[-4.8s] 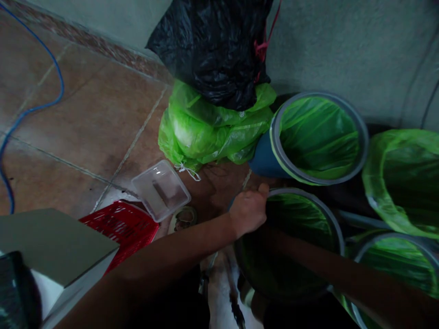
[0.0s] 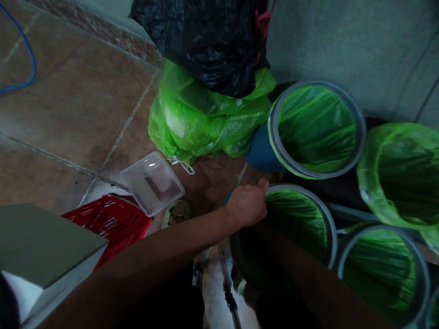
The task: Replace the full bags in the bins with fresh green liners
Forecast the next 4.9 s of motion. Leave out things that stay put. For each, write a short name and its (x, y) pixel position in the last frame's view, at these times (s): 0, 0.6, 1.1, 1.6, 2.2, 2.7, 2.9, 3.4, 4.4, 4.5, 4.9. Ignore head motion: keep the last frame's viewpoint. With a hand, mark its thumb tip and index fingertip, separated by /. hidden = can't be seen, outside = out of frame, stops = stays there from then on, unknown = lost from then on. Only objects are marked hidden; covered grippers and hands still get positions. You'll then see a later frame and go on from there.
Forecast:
grey-rimmed bin with green liner: (283, 239) (283, 241) (283, 239) (282, 242) (246, 226) (251, 226) (247, 224) (255, 231) (263, 231) (265, 231) (261, 237)
left hand: (259, 200)/(264, 189) (259, 199)/(265, 188) (258, 200)/(265, 190) (259, 198)/(261, 182) (266, 180)/(260, 160) (234, 169)/(232, 169) (248, 158)/(243, 168) (288, 181)/(282, 184) (237, 176)/(231, 183) (231, 184)/(225, 191) (236, 172)/(231, 185)

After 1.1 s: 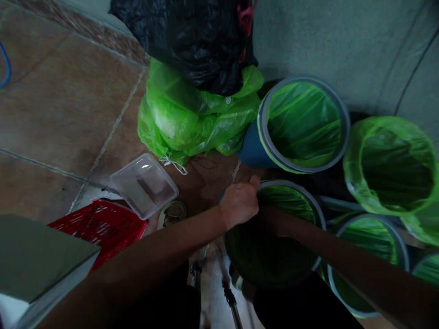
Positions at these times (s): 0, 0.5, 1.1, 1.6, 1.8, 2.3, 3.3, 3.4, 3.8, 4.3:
grey-rimmed bin with green liner: (274, 235) (274, 238) (239, 225) (244, 225) (240, 222) (247, 229) (256, 228) (257, 228) (254, 234) (261, 236)
left hand: (249, 198)/(256, 188) (251, 196)/(252, 180) (255, 178)/(250, 159) (224, 169)/(223, 169) (237, 157)/(234, 167) (277, 178)/(272, 182) (227, 176)/(222, 183) (222, 184)/(216, 191) (226, 172)/(222, 185) (227, 177)/(222, 193)

